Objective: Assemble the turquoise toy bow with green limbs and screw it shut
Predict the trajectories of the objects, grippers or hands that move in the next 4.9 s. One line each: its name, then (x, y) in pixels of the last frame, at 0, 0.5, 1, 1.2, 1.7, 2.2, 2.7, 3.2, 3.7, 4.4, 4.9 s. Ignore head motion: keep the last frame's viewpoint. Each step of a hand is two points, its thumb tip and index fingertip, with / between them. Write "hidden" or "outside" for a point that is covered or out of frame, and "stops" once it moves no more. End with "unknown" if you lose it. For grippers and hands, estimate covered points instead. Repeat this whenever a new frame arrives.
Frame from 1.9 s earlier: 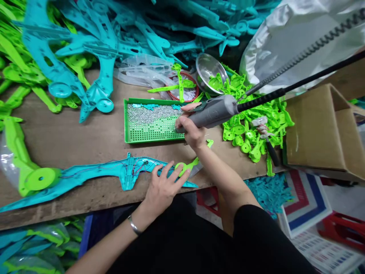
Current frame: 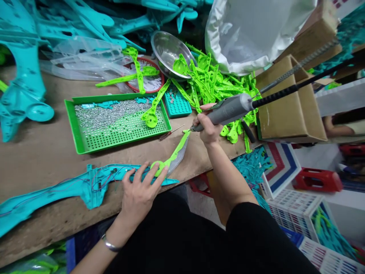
gray electric screwdriver: (226, 112) (219, 114) (204, 97) (192, 93) (188, 80) stops
turquoise bow half with green limbs: (94, 183) (94, 183) (94, 183) (94, 183) (109, 181) (132, 177) (130, 178) (127, 177) (128, 177) (136, 174) (142, 175)
left hand: (159, 179)/(167, 168) (158, 179)/(167, 168) (160, 182)/(167, 171) (137, 201)/(122, 200) (123, 199)/(89, 173) (133, 169)/(137, 167) (137, 170)/(136, 169) (115, 172)/(112, 173) (112, 177)/(107, 184) (148, 155)/(146, 150) (150, 156)/(153, 149)
right hand: (200, 110)/(202, 109) (191, 119)/(195, 118) (179, 118)/(181, 100) (164, 113)/(170, 94) (159, 165)/(158, 156) (172, 155)/(168, 154) (171, 155)/(167, 154) (168, 154)/(163, 156) (156, 156)/(153, 153) (149, 159)/(148, 154) (155, 161)/(155, 160)

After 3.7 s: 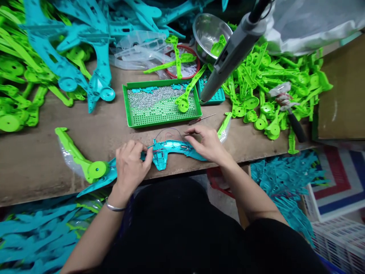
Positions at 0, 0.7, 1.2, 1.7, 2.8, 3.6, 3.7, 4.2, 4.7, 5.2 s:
turquoise bow half with green limbs: (160, 153) (167, 151) (172, 153) (172, 154) (171, 156) (171, 154) (171, 154) (171, 154) (165, 158) (162, 159)
left hand: (150, 148)/(146, 154) (180, 135)/(178, 131) (182, 135)/(185, 130) (190, 145)/(189, 145) (192, 148)/(191, 149) (190, 146)/(188, 149) (190, 147)/(188, 149) (189, 147)/(188, 149) (188, 147)/(188, 145) (183, 138)/(184, 137)
right hand: (186, 137)/(183, 135) (180, 139)/(179, 134) (185, 141)/(185, 141) (193, 146)/(192, 147) (198, 151)/(195, 153) (195, 149)/(194, 150) (195, 148)/(195, 150) (196, 150)/(194, 152) stops

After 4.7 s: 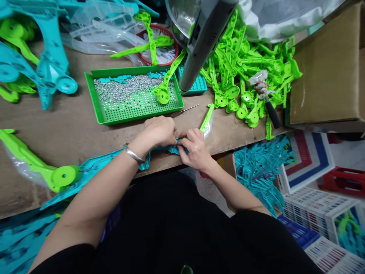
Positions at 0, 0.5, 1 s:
turquoise bow half with green limbs: (149, 155) (143, 157) (137, 154)
left hand: (171, 141)/(171, 140) (165, 132)/(166, 131) (130, 150)/(136, 140)
right hand: (179, 144)/(178, 147) (179, 145)/(177, 145) (157, 136)/(150, 138)

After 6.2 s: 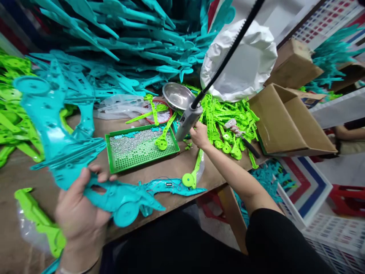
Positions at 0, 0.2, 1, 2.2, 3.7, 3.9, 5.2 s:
turquoise bow cover half: (71, 161) (94, 159) (105, 163) (113, 160) (140, 203) (143, 202) (155, 202)
small green plastic clip: hidden hidden (164, 186) (163, 191) (196, 217) (196, 218) (196, 226)
left hand: (88, 168)/(89, 170) (105, 161)/(112, 167) (111, 161)/(119, 168) (126, 161)/(123, 168) (136, 193)/(131, 181) (138, 193)/(132, 182) (151, 199)/(140, 180)
right hand: (186, 122)/(186, 127) (193, 130)/(195, 133) (170, 189)/(165, 194) (172, 191)/(166, 199) (156, 154)/(154, 156) (160, 151)/(157, 153) (130, 144)/(127, 145)

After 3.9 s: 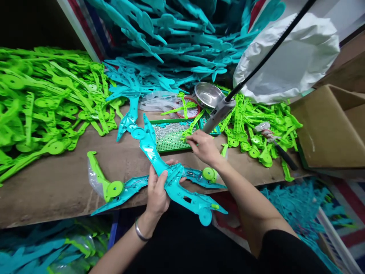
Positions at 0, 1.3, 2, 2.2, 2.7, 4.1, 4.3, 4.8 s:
turquoise bow half with green limbs: (145, 181) (145, 181) (145, 181) (145, 181) (145, 181) (173, 175) stops
turquoise bow cover half: (171, 177) (180, 181) (180, 183) (164, 168) (131, 138) (136, 141) stops
small green plastic clip: (215, 205) (213, 214) (219, 215) (216, 194) (173, 135) stops
left hand: (168, 168)/(163, 160) (177, 177)/(168, 162) (177, 176)/(171, 161) (155, 160)/(150, 150) (120, 132)/(131, 134) (162, 172)/(165, 173) (162, 172)/(164, 172) (165, 170)/(163, 168)
right hand: (187, 141)/(184, 143) (168, 128)/(165, 128) (166, 126)/(161, 121) (174, 119)/(169, 103) (207, 145)/(201, 143) (196, 176)/(193, 177) (195, 179)/(193, 181) (188, 177)/(188, 179)

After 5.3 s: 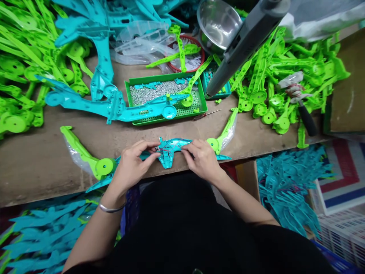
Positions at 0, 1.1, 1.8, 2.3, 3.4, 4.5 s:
left hand: (161, 152)/(161, 143) (160, 150)/(155, 148) (159, 150)/(153, 151) (160, 150)/(153, 151) (161, 152)/(155, 154) (172, 151)/(166, 153)
right hand: (184, 150)/(183, 151) (197, 151)/(192, 151) (190, 150)/(191, 151) (192, 148)/(190, 149) (187, 145)/(188, 145) (178, 152)/(173, 147)

